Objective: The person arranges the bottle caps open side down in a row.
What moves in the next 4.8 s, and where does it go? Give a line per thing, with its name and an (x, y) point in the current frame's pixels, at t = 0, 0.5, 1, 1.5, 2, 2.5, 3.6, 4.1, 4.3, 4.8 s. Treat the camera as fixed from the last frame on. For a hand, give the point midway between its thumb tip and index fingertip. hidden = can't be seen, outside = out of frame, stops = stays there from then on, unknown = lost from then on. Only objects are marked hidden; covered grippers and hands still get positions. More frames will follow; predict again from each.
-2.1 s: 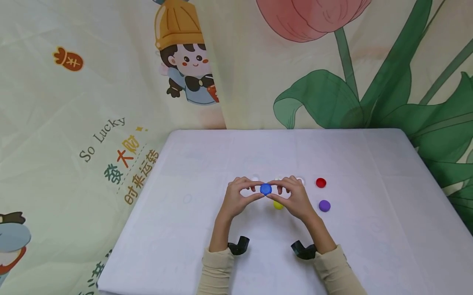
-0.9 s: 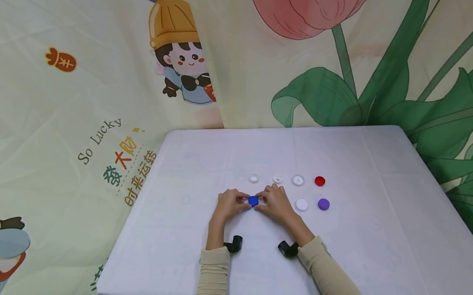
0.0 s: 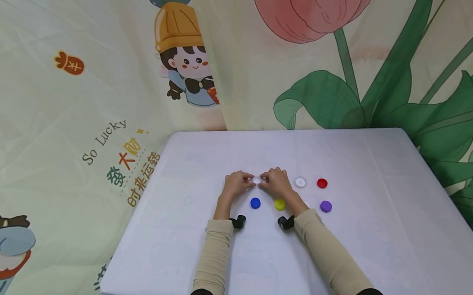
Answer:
small plain white bottle cap: (256, 179) (259, 174) (271, 181) (281, 188) (283, 189) (282, 189) (286, 189) (284, 189) (280, 186) (259, 168)
left hand: (242, 179) (245, 175) (256, 182) (266, 187) (267, 189) (267, 188) (268, 189) (267, 189) (263, 186) (245, 170)
right hand: (247, 180) (248, 175) (261, 182) (271, 188) (272, 190) (272, 190) (275, 189) (274, 189) (269, 185) (249, 169)

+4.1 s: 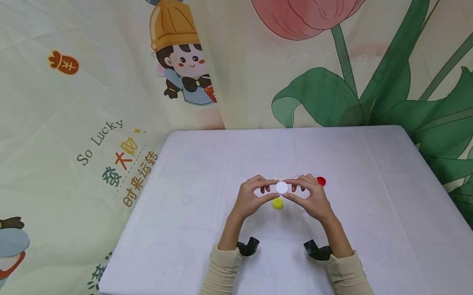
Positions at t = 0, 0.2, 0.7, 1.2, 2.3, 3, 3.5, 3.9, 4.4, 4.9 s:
small plain white bottle cap: (282, 188) (278, 184) (256, 167) (256, 177) hidden hidden hidden hidden hidden hidden
white bottle cap with printed mark: hidden hidden hidden hidden (278, 178) (278, 174) (282, 171) (285, 173) stops
left hand: (264, 188) (260, 185) (242, 169) (241, 177) (263, 177) (263, 174) (266, 172) stops
right hand: (271, 187) (266, 184) (246, 168) (246, 177) (267, 176) (266, 174) (272, 171) (275, 174) stops

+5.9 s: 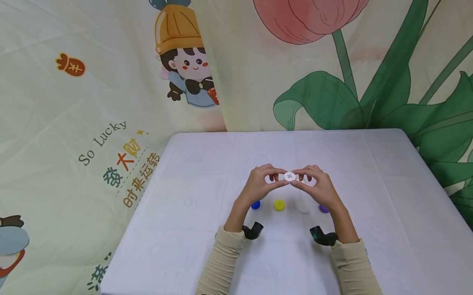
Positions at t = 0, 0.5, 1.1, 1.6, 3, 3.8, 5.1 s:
white bottle cap with printed mark: (290, 176) (282, 168) (280, 181) stops
wide white bottle cap: (300, 182) (300, 182) hidden hidden (301, 175) stops
left hand: (274, 177) (268, 170) (265, 182) (267, 179) (285, 175) (282, 173) (281, 175)
right hand: (278, 177) (271, 170) (268, 182) (273, 179) (291, 176) stops

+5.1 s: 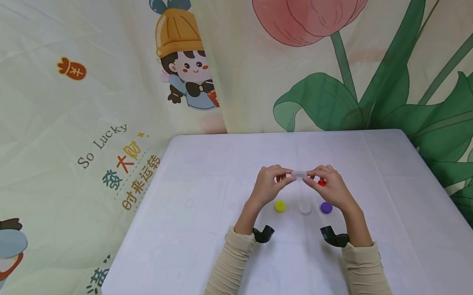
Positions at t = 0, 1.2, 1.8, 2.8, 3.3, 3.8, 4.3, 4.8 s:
wide white bottle cap: (299, 174) (303, 176) (306, 174) (305, 187) stops
left hand: (281, 176) (284, 178) (288, 175) (289, 183) (305, 181) (304, 185) (308, 176) (306, 175)
right hand: (290, 178) (291, 176) (294, 175) (297, 182) (311, 184) (309, 188) (313, 177) (315, 179)

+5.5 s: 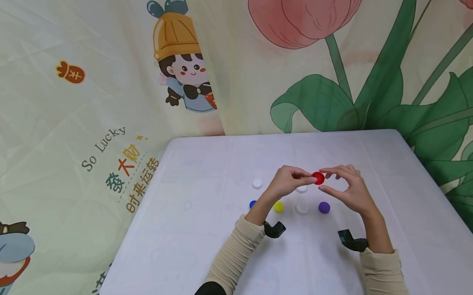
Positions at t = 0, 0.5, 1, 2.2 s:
red bottle cap: (318, 178) (318, 188) (319, 186) (322, 180)

